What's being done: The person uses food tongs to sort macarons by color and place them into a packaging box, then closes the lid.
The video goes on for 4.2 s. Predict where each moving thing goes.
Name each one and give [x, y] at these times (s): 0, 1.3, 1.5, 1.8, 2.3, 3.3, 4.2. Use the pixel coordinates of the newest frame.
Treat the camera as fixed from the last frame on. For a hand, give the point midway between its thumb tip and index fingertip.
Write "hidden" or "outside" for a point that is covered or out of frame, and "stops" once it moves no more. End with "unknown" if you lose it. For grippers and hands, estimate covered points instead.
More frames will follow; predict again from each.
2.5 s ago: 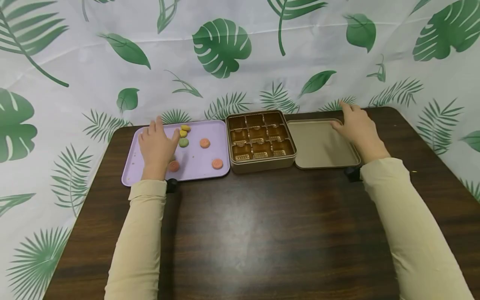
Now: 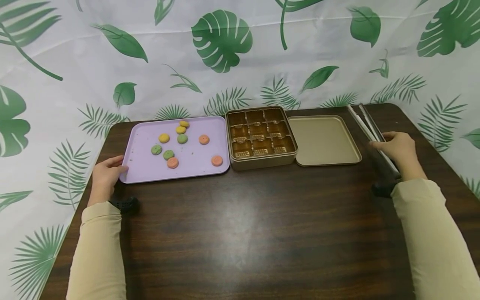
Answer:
metal food tongs: [375, 138] [260, 131] [243, 142] [226, 159] [218, 168] [211, 169] [235, 133]
pink macaron: [173, 163] [173, 163] [173, 163] [173, 163] [173, 163] [173, 162] [197, 117]
right hand: [380, 136] [271, 134] [252, 146] [232, 160] [218, 168] [212, 170] [243, 137]

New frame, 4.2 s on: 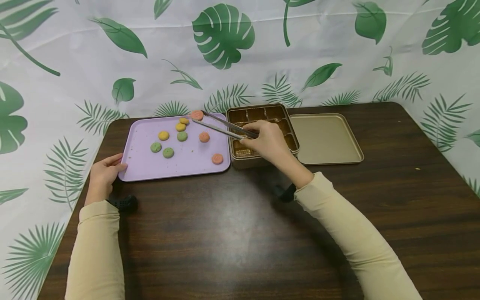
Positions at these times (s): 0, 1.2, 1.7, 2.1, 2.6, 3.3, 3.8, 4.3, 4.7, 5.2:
metal food tongs: [237, 132] [275, 128] [273, 128] [262, 133] [251, 152] [247, 170] [246, 170] [243, 174] [244, 172] [247, 160]
pink macaron: [197, 115] [240, 114] [237, 123] stops
pink macaron: [217, 158] [217, 158] [217, 158] [217, 158] [217, 158] [217, 158] [213, 159] [211, 159] [208, 162] [208, 149]
right hand: [244, 135] [281, 131] [280, 131] [272, 136] [259, 155] [250, 170] [247, 171] [245, 175] [245, 173] [250, 161]

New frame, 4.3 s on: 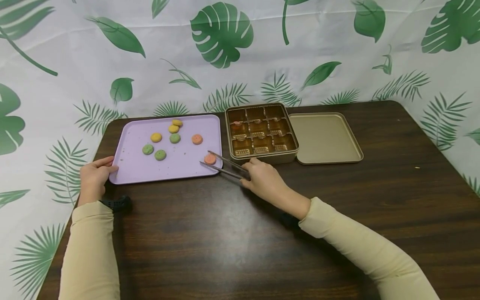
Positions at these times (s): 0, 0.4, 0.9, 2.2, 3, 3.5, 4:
metal food tongs: [242, 173] [243, 172] [246, 160] [277, 138] [269, 135] [252, 129] [237, 133]
pink macaron: [210, 158] [207, 161] [207, 148] [241, 127] [240, 138] stops
right hand: [244, 174] [244, 172] [249, 161] [280, 140] [274, 136] [256, 131] [237, 134]

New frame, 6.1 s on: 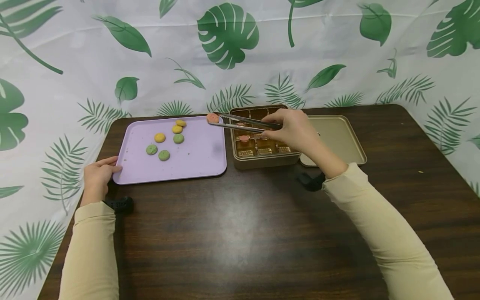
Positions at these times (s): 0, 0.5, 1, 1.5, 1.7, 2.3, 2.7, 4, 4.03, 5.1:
metal food tongs: [258, 127] [278, 137] [291, 148] [293, 150] [292, 150] [281, 144] [259, 136] [207, 158] [207, 159] [202, 162]
pink macaron: [213, 118] [233, 130] [245, 144] [248, 146] [245, 154] stops
right hand: [264, 129] [287, 138] [298, 149] [299, 151] [299, 151] [288, 144] [267, 137] [208, 159] [208, 159] [203, 163]

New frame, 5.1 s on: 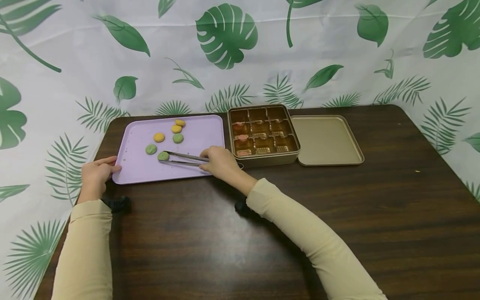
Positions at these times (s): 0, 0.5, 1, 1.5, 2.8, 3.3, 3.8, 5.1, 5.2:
metal food tongs: [201, 162] [203, 161] [212, 148] [241, 128] [292, 126] [291, 127] [272, 130] [221, 140] [219, 141]
green macaron: [163, 156] [165, 155] [171, 138] [203, 113] [259, 112] [256, 121] stops
right hand: [202, 163] [203, 162] [213, 148] [246, 130] [298, 129] [297, 128] [279, 132] [223, 140] [221, 141]

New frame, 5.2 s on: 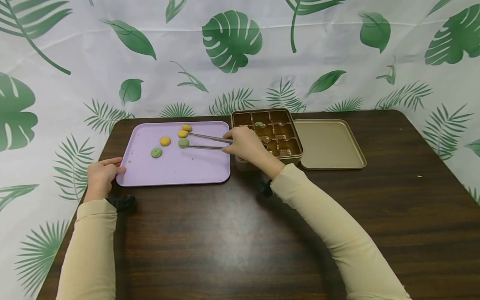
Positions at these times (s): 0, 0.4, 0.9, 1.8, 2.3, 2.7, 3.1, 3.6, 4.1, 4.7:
metal food tongs: [223, 143] [219, 145] [218, 145] [219, 144] [232, 134] [254, 134] [279, 139] [298, 145] [301, 148] [296, 148]
green macaron: [184, 142] [184, 142] [184, 143] [182, 137] [194, 121] [218, 118] [241, 121] [260, 126] [265, 130] [263, 139]
right hand: [225, 143] [221, 144] [218, 145] [220, 144] [240, 136] [264, 137] [288, 142] [306, 147] [309, 150] [304, 150]

